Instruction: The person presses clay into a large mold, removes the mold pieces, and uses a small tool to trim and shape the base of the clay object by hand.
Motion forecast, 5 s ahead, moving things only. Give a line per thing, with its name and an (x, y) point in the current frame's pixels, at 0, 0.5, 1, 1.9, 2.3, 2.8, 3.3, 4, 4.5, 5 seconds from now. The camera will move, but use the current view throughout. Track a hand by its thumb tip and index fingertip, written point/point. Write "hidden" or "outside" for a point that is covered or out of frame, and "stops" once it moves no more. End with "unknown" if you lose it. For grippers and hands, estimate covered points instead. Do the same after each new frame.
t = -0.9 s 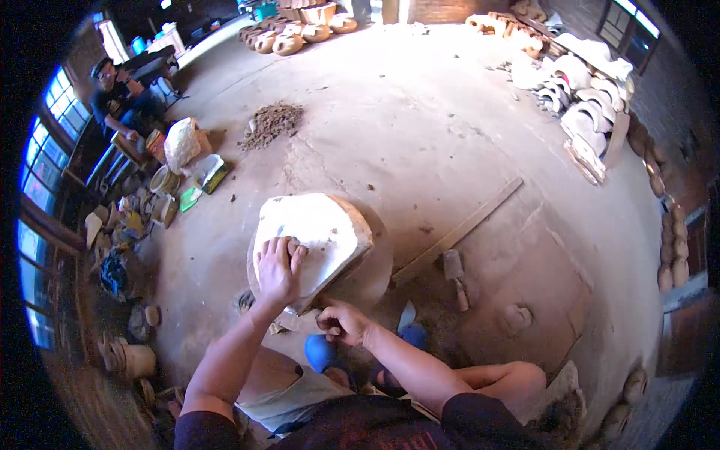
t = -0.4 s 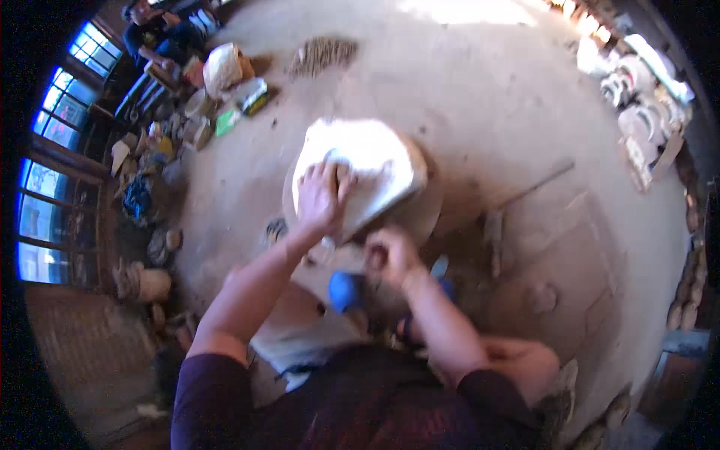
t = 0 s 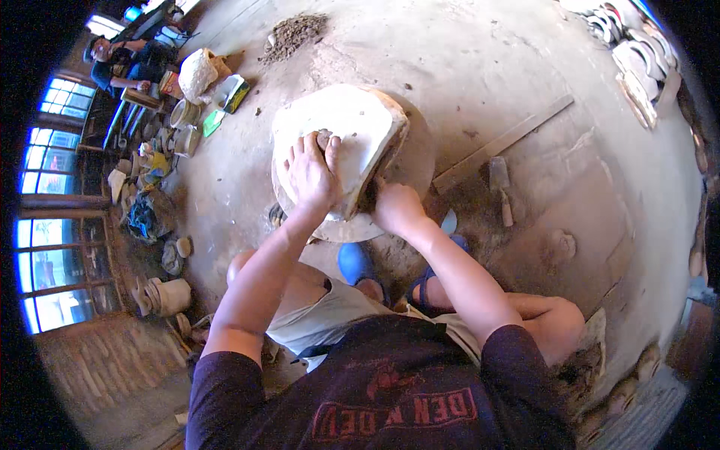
small wooden trimming tool: (366, 193) (377, 182) (378, 170) (423, 222) (416, 238) (414, 253) (422, 180) hidden hidden (399, 164)
small lump of brown clay: (324, 139) (318, 138) (311, 138) hidden hidden hidden (333, 109) (341, 113) (350, 111) (348, 113)
left hand: (337, 142)/(317, 136) (329, 141)/(310, 134) (323, 140)/(315, 137) (423, 230)/(426, 207) (419, 247)/(420, 243) (412, 238)/(413, 253) (348, 112)/(337, 105) (355, 117)/(347, 100) (362, 117)/(352, 99) (356, 121)/(356, 100)
right hand: (375, 208)/(384, 197) (387, 171)/(376, 178) (387, 199)/(383, 175) (409, 257)/(426, 227) (412, 260)/(418, 240) (409, 268)/(421, 255) (420, 180)/(429, 165) (394, 136)/(412, 114) (402, 142)/(411, 117) (397, 157)/(389, 167)

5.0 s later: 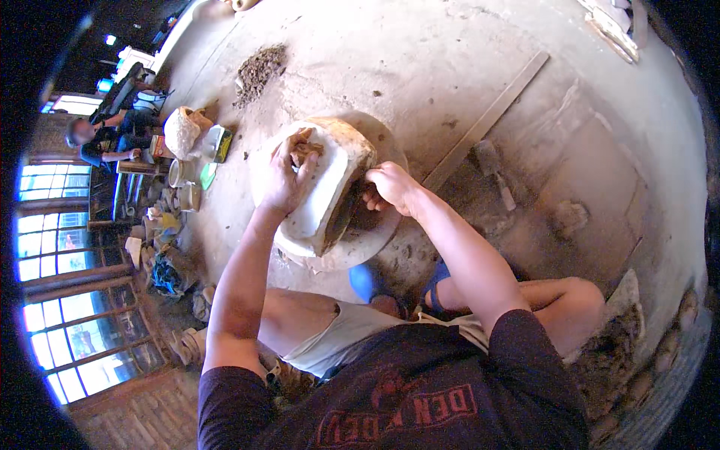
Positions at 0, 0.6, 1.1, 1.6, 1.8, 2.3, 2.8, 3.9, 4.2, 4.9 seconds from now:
small wooden trimming tool: (368, 183) (335, 232) (354, 205) (359, 184) (351, 205) (344, 229) (343, 227) (352, 214) (349, 229) (336, 241)
right hand: (363, 177)/(359, 189) (345, 234)/(353, 228) (362, 223)/(361, 209) (365, 200)/(361, 189) (367, 230)/(351, 207) (346, 219)/(344, 223) (341, 226)/(344, 227) (361, 231)/(361, 219) (356, 215)/(357, 219) (340, 243)/(348, 240)

